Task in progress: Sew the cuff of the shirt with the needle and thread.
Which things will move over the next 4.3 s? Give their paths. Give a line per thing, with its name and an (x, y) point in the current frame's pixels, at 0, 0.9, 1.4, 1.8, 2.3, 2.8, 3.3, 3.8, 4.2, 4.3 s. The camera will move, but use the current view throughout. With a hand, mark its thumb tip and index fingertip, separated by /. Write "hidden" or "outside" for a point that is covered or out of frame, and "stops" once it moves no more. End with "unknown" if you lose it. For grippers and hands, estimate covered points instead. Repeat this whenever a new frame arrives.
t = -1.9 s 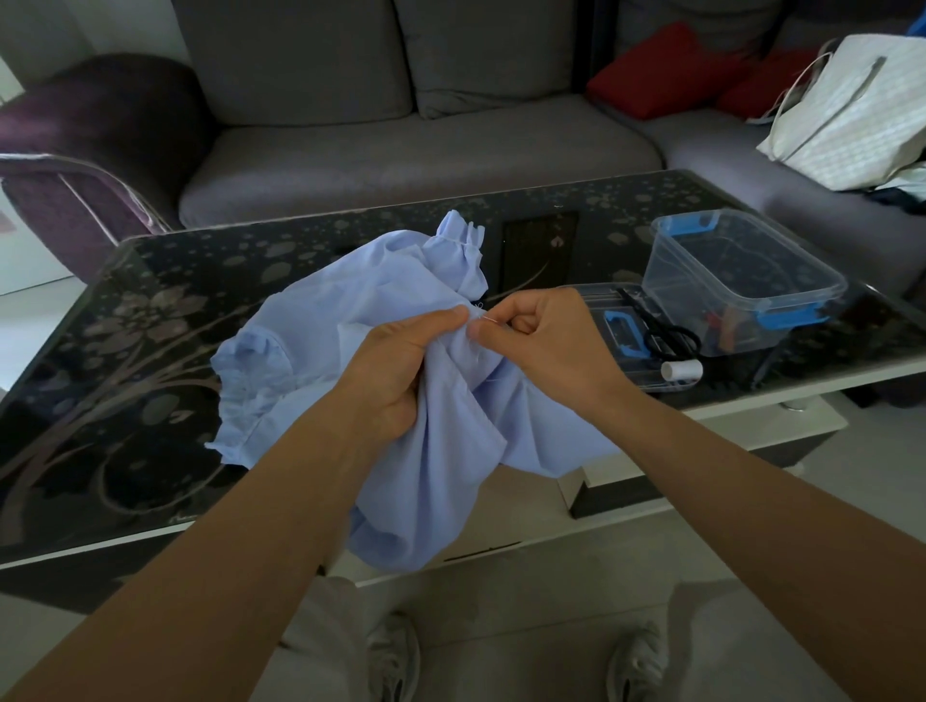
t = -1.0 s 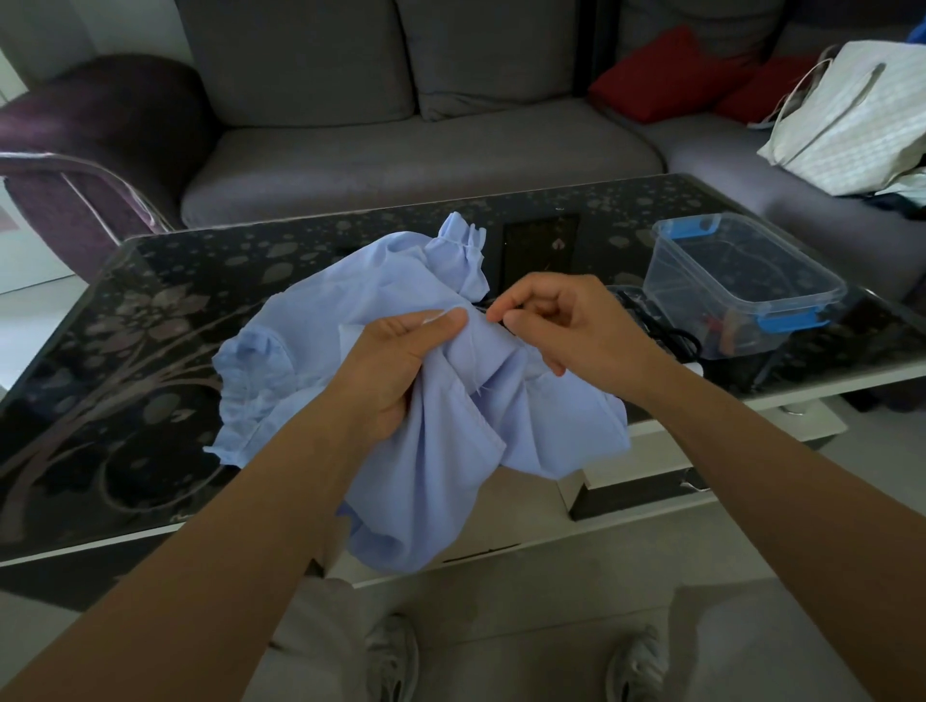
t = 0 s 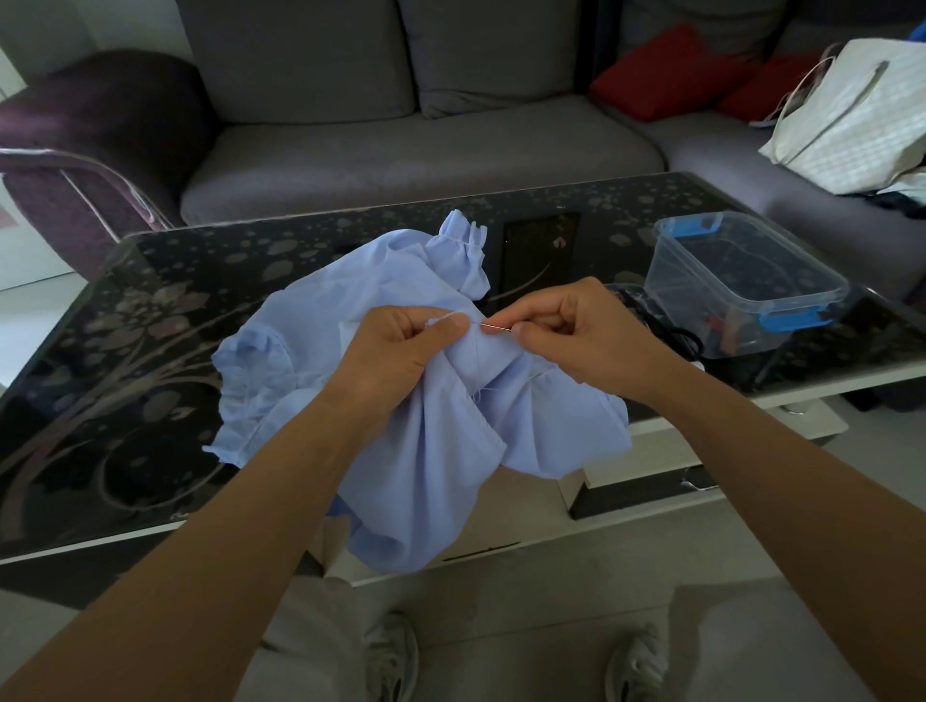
sewing needle with white thread: (493, 327) (493, 336) (494, 334) (493, 332) (489, 324) (490, 331) (496, 320) (541, 365) (561, 343) (561, 343)
left hand: (461, 310)/(446, 342) (466, 332)/(461, 353) (466, 330)/(477, 340) (470, 337)/(483, 344) (476, 334)/(488, 350) (482, 329)/(488, 348) (435, 289)/(437, 311) (405, 288)/(402, 308) (408, 284)/(408, 305) (409, 283)/(409, 303)
right hand: (516, 322)/(486, 321) (511, 338)/(489, 336) (518, 331)/(491, 341) (507, 334)/(494, 347) (493, 328)/(492, 343) (494, 331)/(482, 325) (506, 331)/(504, 316) (542, 367)/(535, 374) (555, 351)/(549, 340) (552, 348)/(545, 348)

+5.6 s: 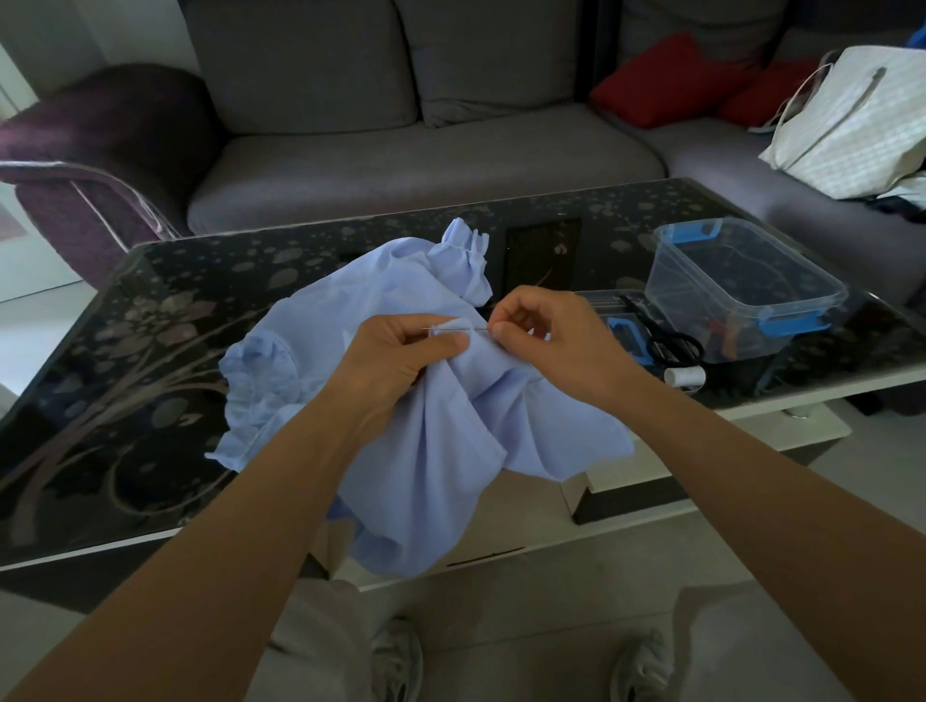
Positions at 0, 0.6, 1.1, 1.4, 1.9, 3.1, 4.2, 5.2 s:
light blue shirt: (425, 397) (428, 405) (428, 405) (415, 391) (423, 397) (415, 399) (421, 408) (342, 366)
sewing needle with white thread: (479, 327) (477, 319) (465, 348) (533, 514) (498, 314) (495, 324) (562, 261) (499, 307)
left hand: (460, 333)/(465, 337) (473, 326)/(465, 351) (451, 332)/(450, 367) (426, 312)/(433, 332) (444, 318)/(454, 334) (434, 319)/(439, 317) (455, 339)/(455, 355) (507, 357)/(452, 339)
right hand: (494, 326)/(488, 328) (483, 327)/(477, 311) (456, 360)/(471, 366) (534, 526)/(532, 540) (465, 342)/(476, 341) (513, 319)/(479, 309) (529, 295)/(540, 307) (474, 337)/(505, 358)

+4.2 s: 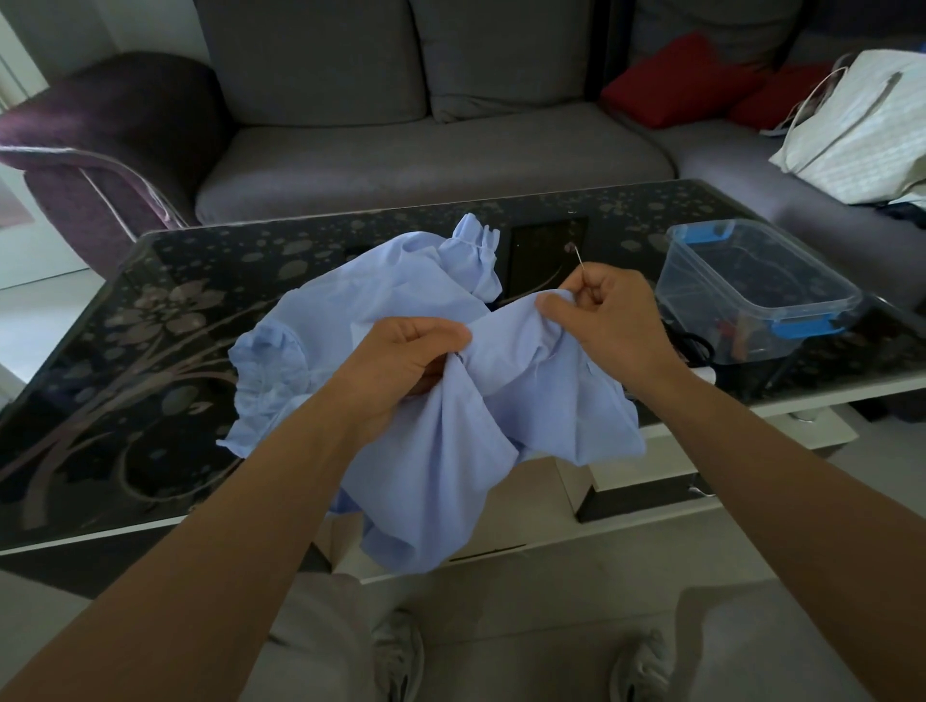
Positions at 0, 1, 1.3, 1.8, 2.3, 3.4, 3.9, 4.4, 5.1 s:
light blue shirt: (434, 401) (358, 357) (351, 357) (433, 386) stops
sewing needle with white thread: (579, 258) (515, 302) (522, 300) (520, 302) (518, 298) (512, 308) (525, 282) (533, 323) (503, 305)
left hand: (471, 333)/(471, 349) (523, 352)/(468, 333) (470, 346)/(458, 348) (424, 306)/(439, 311) (476, 315)/(460, 320) (466, 311)/(460, 317) (472, 302)/(449, 308) (459, 311)/(459, 320) (459, 311)/(458, 317)
right hand: (544, 291)/(554, 303) (489, 332)/(520, 354) (491, 328)/(531, 345) (487, 337)/(504, 347) (487, 338)/(496, 345) (526, 317)/(496, 324) (548, 314)/(534, 331) (487, 346)/(502, 336) (505, 337)/(514, 338)

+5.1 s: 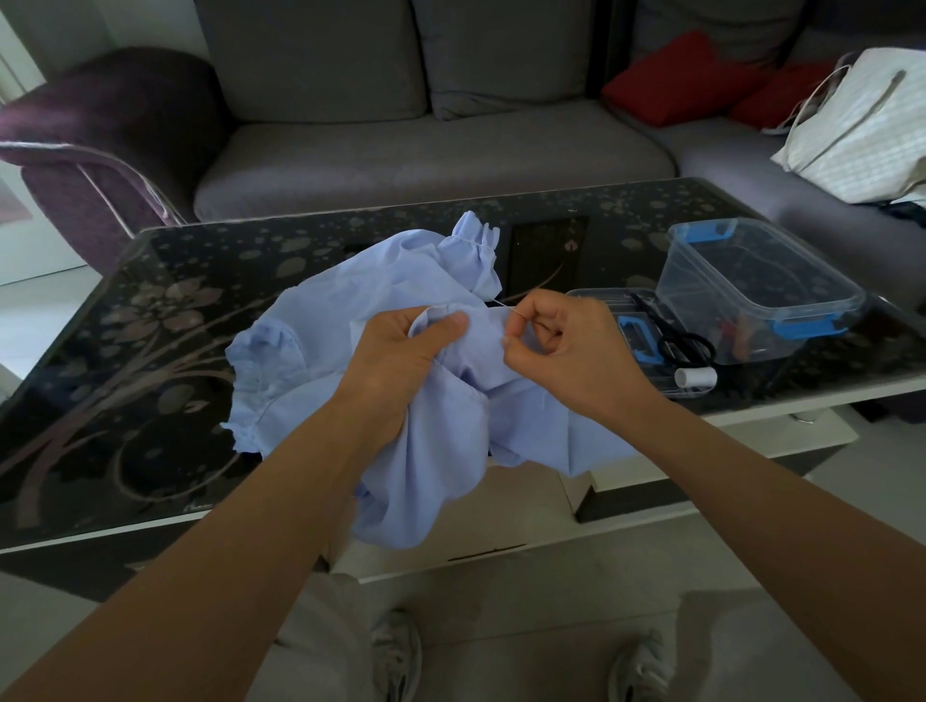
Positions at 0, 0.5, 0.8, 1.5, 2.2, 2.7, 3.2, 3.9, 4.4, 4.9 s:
light blue shirt: (431, 388) (430, 386) (431, 385) (435, 388) (438, 377) (440, 378) (438, 379) (419, 370) stops
sewing needle with white thread: (502, 304) (508, 293) (511, 297) (511, 301) (533, 359) (537, 408) (543, 354) (567, 369) (573, 358) (583, 360)
left hand: (458, 310)/(457, 316) (456, 304)/(452, 314) (455, 309)/(457, 319) (488, 312)/(456, 313) (456, 303)/(430, 310) (455, 297)/(433, 303) (441, 312)/(441, 313) (390, 324)/(386, 323) (514, 293)/(500, 253) (530, 373)/(544, 401)
right hand: (504, 337)/(513, 338) (514, 327)/(519, 323) (492, 336)/(502, 328) (506, 340)/(509, 345) (529, 369)/(529, 372) (537, 416)/(548, 431) (548, 367)/(557, 378) (565, 357)/(551, 370) (566, 344)/(548, 357) (576, 349)/(558, 360)

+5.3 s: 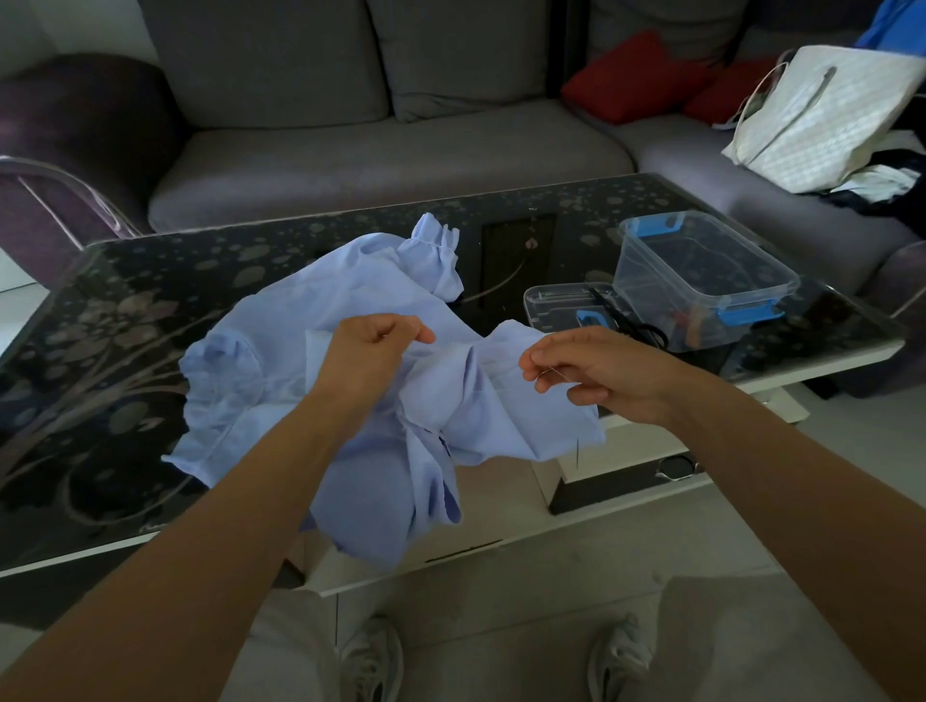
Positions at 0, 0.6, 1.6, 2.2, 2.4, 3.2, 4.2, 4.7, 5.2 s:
light blue shirt: (383, 405) (383, 405) (383, 405) (383, 405) (383, 405) (383, 405) (383, 405) (375, 356) (381, 339)
sewing needle with white thread: (538, 371) (541, 355) (617, 367) (591, 391) (608, 425) (635, 381) (558, 361) (513, 318) (510, 368)
left hand: (408, 317)/(432, 335) (497, 333)/(470, 280) (570, 368)/(574, 397) (478, 287)/(463, 346) (459, 279)/(447, 344) (454, 291)/(434, 349) (434, 352)/(415, 350) (414, 420)/(397, 423) (444, 365)/(449, 373)
right hand: (528, 356)/(517, 370) (534, 330)/(521, 347) (599, 331)/(584, 347) (581, 384)/(578, 414) (585, 408)/(578, 437) (619, 374)/(629, 378) (559, 357)/(553, 366) (505, 342)/(509, 352) (458, 389)/(463, 370)

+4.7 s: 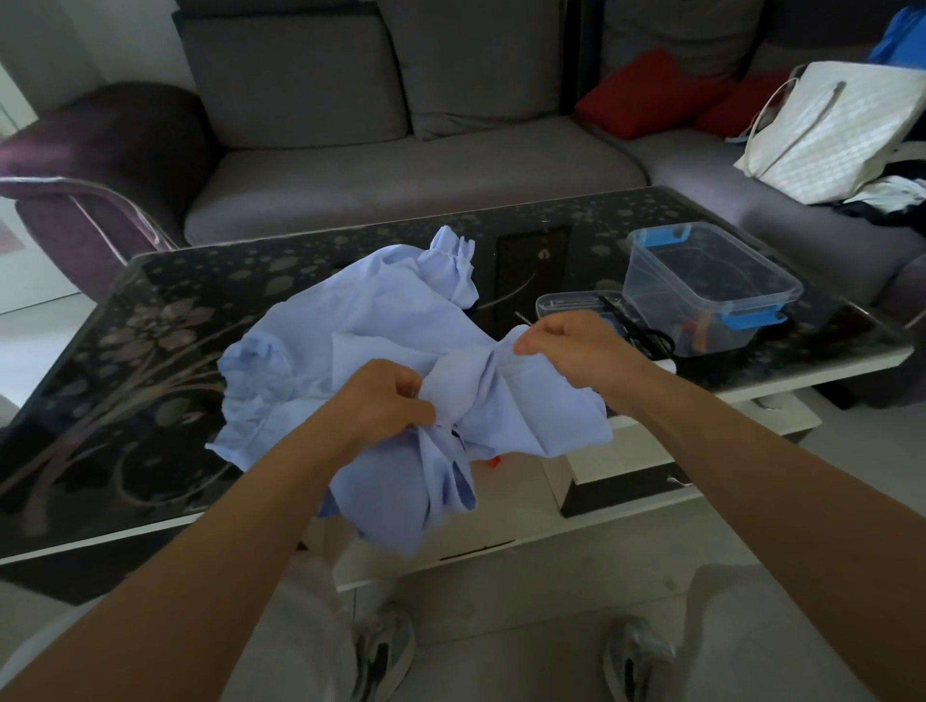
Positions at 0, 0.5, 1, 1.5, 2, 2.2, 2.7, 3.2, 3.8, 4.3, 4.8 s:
light blue shirt: (398, 355) (409, 338) (402, 342) (407, 340) (406, 336) (404, 338) (396, 338) (407, 384) stops
sewing needle with white thread: (524, 320) (520, 365) (509, 368) (554, 405) (558, 429) (528, 407) (470, 388) (549, 425) (562, 394) (599, 386) (560, 381)
left hand: (432, 414)/(416, 416) (461, 363)/(464, 370) (457, 383)/(460, 373) (449, 373)/(448, 357) (450, 350)/(444, 350) (454, 351)/(452, 355) (452, 351)/(451, 361) (423, 348)/(405, 323) (467, 365)/(485, 385) (378, 341)/(396, 336) (516, 349)/(522, 325)
right hand: (516, 342)/(520, 352) (473, 384)/(478, 367) (498, 379)/(500, 391) (548, 419)/(558, 432) (555, 421)/(549, 439) (527, 403)/(519, 411) (474, 374)/(471, 387) (540, 418)/(541, 428) (567, 391)/(559, 407) (595, 375)/(597, 383) (554, 380)/(563, 387)

